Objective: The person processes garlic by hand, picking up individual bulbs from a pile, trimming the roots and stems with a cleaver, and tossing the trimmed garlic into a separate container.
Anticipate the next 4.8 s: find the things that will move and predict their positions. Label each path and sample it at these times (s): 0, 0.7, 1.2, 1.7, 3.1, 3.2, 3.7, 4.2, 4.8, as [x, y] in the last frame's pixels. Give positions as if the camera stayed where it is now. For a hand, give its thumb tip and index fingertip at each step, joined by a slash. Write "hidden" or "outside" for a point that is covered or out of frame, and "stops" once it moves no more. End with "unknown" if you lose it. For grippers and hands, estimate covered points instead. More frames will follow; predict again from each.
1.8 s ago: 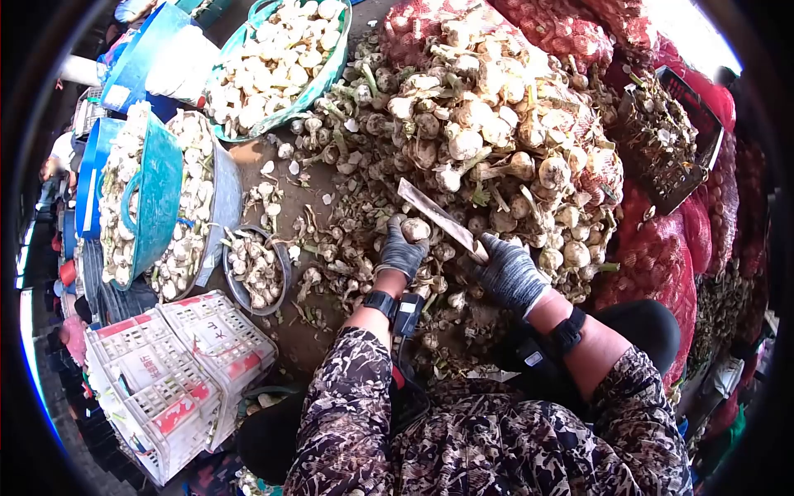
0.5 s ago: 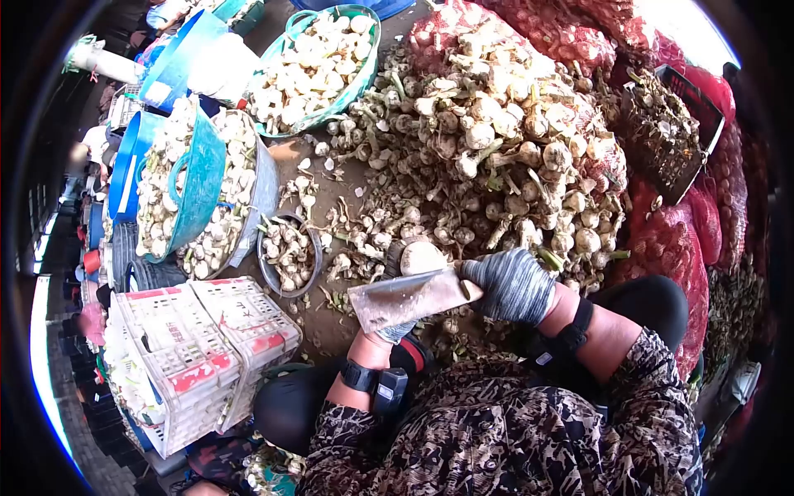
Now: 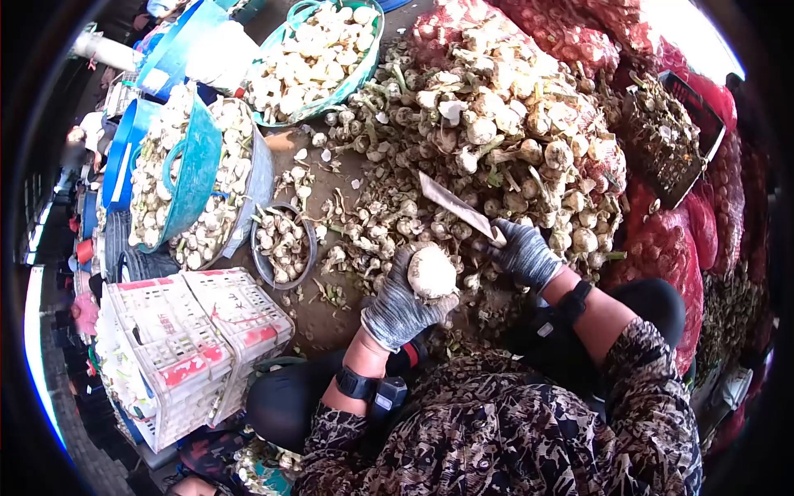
steel cleaver: [459, 208] [421, 263] [456, 201] [459, 195] [446, 189] [444, 186] [409, 274] [461, 170] [412, 275]
garlic bulb: [432, 273] [362, 173] [323, 120] hidden hidden hidden hidden hidden hidden
garlic bulb: hidden hidden hidden hidden [432, 256] [438, 257] [436, 261] [433, 265] [414, 241]
left hand: [457, 304]/[431, 248] [433, 267]/[429, 247] [294, 134]/[315, 127] [421, 212]/[402, 198] [451, 270]/[423, 227] [463, 275]/[417, 217] [436, 266]/[429, 239] [452, 264]/[433, 226] [438, 270]/[431, 239]
right hand: [478, 248]/[487, 234] [467, 284]/[470, 256] [480, 240]/[491, 235] [476, 231]/[489, 227] [452, 253]/[452, 241] [449, 258]/[446, 237] [464, 285]/[459, 256] [457, 231]/[461, 233] [476, 283]/[474, 264]

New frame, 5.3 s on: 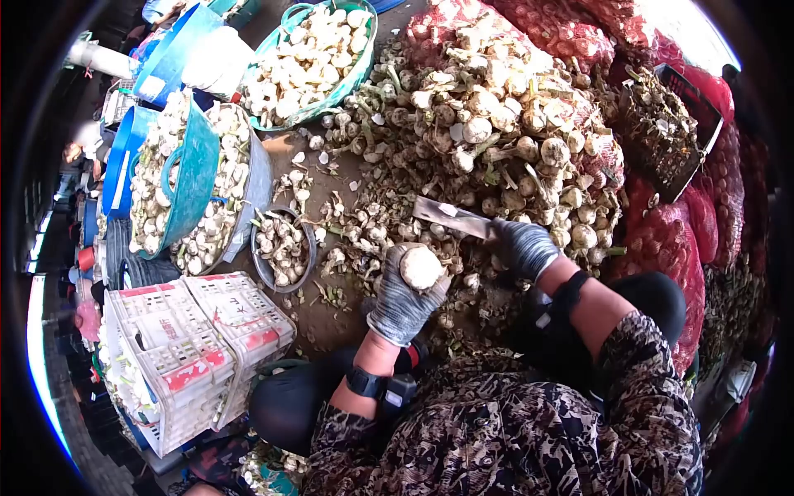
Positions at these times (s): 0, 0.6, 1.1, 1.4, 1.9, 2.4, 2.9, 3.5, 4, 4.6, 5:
steel cleaver: [453, 219] [477, 156] [459, 178] [421, 246] [408, 279] [413, 290] [435, 196] [432, 245] [484, 156] [462, 182] [422, 239]
garlic bulb: hidden hidden [443, 220] [429, 226] [415, 250] [421, 259] [430, 266] [424, 266] hidden hidden hidden
left hand: [450, 280]/[419, 242] [439, 199]/[434, 188] [456, 226]/[442, 208] [426, 232]/[428, 216] [425, 271]/[419, 246] [436, 280]/[434, 262] [451, 281]/[424, 236] [426, 261]/[425, 249] [395, 168]/[399, 169] [449, 253]/[433, 236] [441, 255]/[442, 232]
right hand: [494, 247]/[494, 238] [485, 204]/[495, 198] [479, 221]/[487, 214] [470, 261]/[472, 244] [467, 288]/[464, 271] [474, 296]/[466, 278] [450, 254]/[453, 255] [471, 272]/[481, 262] [486, 207]/[494, 207] [480, 230]/[488, 225] [467, 262]/[470, 248]

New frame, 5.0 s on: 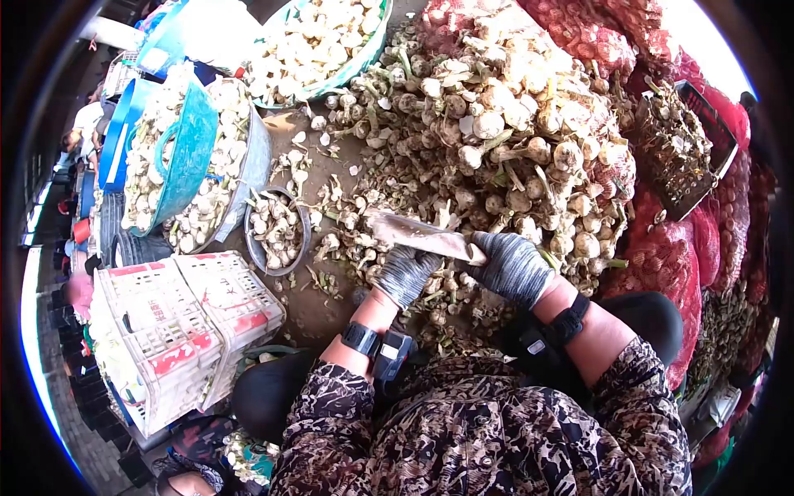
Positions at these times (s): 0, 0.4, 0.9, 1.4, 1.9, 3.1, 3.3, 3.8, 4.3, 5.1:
steel cleaver: [422, 236] [434, 189] [440, 210] [410, 296] [412, 285] [459, 222] [444, 206] [411, 287] [393, 298] [396, 284]
garlic bulb: hidden [431, 265] [415, 248] [418, 260] [410, 259] [417, 291] [396, 260] [417, 257] [404, 263] [407, 258]
left hand: [440, 254]/[443, 230] [448, 275]/[430, 237] [432, 267]/[427, 231] [431, 287]/[425, 253] [422, 287]/[421, 254] [448, 298]/[416, 261] [431, 274]/[399, 241] [439, 284]/[424, 253] [427, 285]/[409, 250] [428, 282]/[419, 258]
right hand: [467, 265]/[471, 249] [446, 253]/[449, 242] [469, 263]/[472, 245] [471, 295]/[469, 280] [469, 285]/[466, 271] [486, 257]/[488, 245] [480, 251]/[480, 232] [467, 287]/[465, 271] [453, 306]/[449, 288] [452, 294]/[450, 279]

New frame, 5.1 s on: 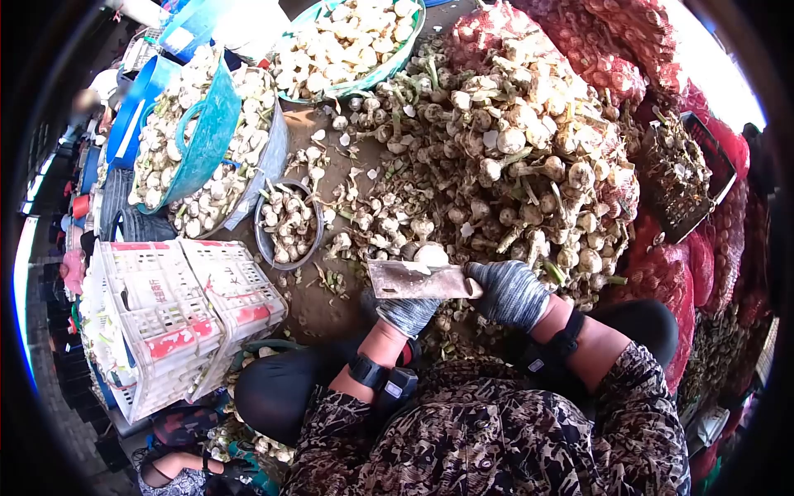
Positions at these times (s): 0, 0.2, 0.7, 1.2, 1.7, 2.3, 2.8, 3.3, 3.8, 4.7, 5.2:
steel cleaver: [421, 280] [438, 282] [480, 188] [512, 170] [477, 197] [424, 289] [478, 205] [464, 211] [457, 247] [466, 205] [441, 230]
garlic bulb: [431, 257] [433, 262] [344, 110] hidden hidden hidden hidden hidden hidden hidden hidden
garlic bulb: hidden hidden hidden hidden [456, 215] [434, 254] [410, 275] [457, 276] [430, 260] hidden hidden
left hand: [449, 281]/[443, 258] [460, 289]/[454, 256] [342, 109]/[350, 105] [462, 215]/[448, 210] [471, 216]/[457, 200] [446, 279]/[448, 253] [439, 289]/[403, 248] [431, 253]/[441, 239] [433, 268]/[423, 260] [439, 231]/[412, 224] [447, 245]/[445, 215]
right hand: [474, 293]/[472, 279] [479, 287]/[482, 268] [495, 237]/[504, 221] [513, 221]/[523, 223] [508, 235]/[513, 224] [484, 296]/[479, 278] [495, 244]/[498, 236] [463, 292]/[456, 255] [496, 274]/[504, 264] [488, 241]/[499, 235] [485, 252]/[489, 240]

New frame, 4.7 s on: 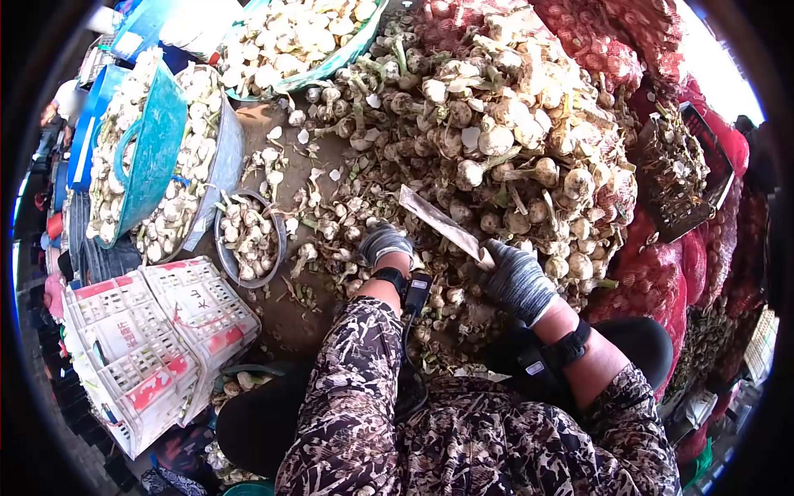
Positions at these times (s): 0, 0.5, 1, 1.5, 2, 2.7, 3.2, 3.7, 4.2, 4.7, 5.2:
steel cleaver: [443, 224] [413, 266] [403, 332] [442, 239] [401, 327] [459, 226] [443, 229] [427, 237] [422, 241] [403, 239] [381, 304]
garlic bulb: hidden [413, 237] [410, 297] [405, 319] [406, 270] [291, 59] hidden hidden hidden hidden hidden
garlic bulb: hidden hidden hidden hidden hidden hidden hidden hidden hidden [334, 223] [384, 270]
left hand: [413, 240]/[382, 232] [421, 269]/[418, 236] [430, 324]/[425, 287] [442, 347]/[400, 290] [410, 297]/[411, 279] [258, 130]/[281, 120] [349, 217]/[333, 204] [247, 211]/[234, 203] [327, 244]/[318, 223] [346, 227]/[335, 209] [406, 305]/[406, 272]
right hand: [469, 269]/[482, 258] [466, 290]/[471, 273] [469, 335]/[467, 315] [455, 301]/[456, 291] [448, 364]/[448, 309] [480, 277]/[491, 268] [470, 271]/[480, 262] [450, 274]/[459, 256] [446, 276]/[453, 260] [430, 277]/[439, 255] [446, 309]/[440, 290]

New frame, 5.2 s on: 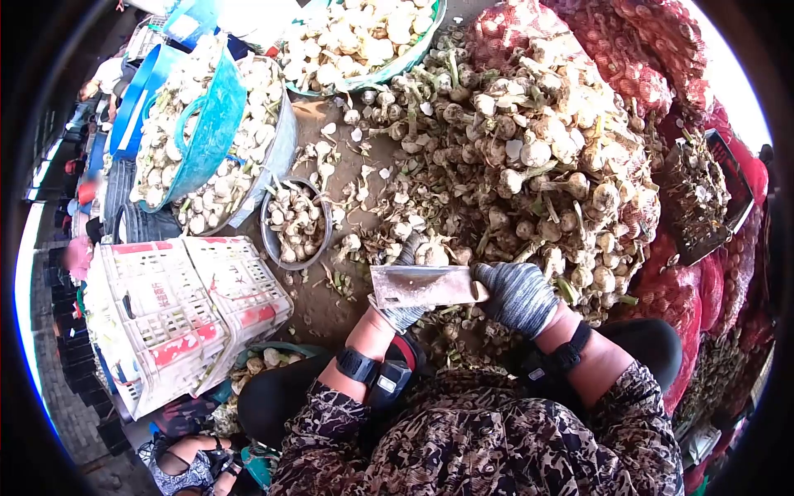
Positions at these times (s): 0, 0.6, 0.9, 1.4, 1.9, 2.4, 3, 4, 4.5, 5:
steel cleaver: [424, 285] [418, 312] [427, 320] [488, 240] [426, 311] [431, 315] [468, 227] [465, 239] [471, 244] [440, 257]
garlic bulb: [431, 255] [434, 277] [442, 283] [437, 300] [442, 280] [445, 280] [462, 293] [307, 155] hidden hidden
garlic bulb: [351, 243] [351, 243] [351, 243] [351, 243] [351, 243] [351, 243] [351, 243] [351, 243] [384, 240] [443, 236]
left hand: [446, 290]/[450, 259] [448, 300]/[441, 280] [451, 306]/[449, 294] [456, 316]/[441, 280] [440, 286]/[449, 273] [436, 279]/[438, 274] [469, 306]/[452, 262] [285, 158]/[305, 153] [354, 255]/[348, 246] [445, 257]/[450, 236]
right hand: [482, 295]/[478, 278] [476, 318]/[476, 300] [486, 322]/[484, 306] [511, 277]/[512, 262] [483, 325]/[484, 307] [491, 319]/[490, 301] [473, 284]/[482, 290] [498, 273]/[497, 275] [494, 277]/[501, 267] [490, 281]/[491, 264]

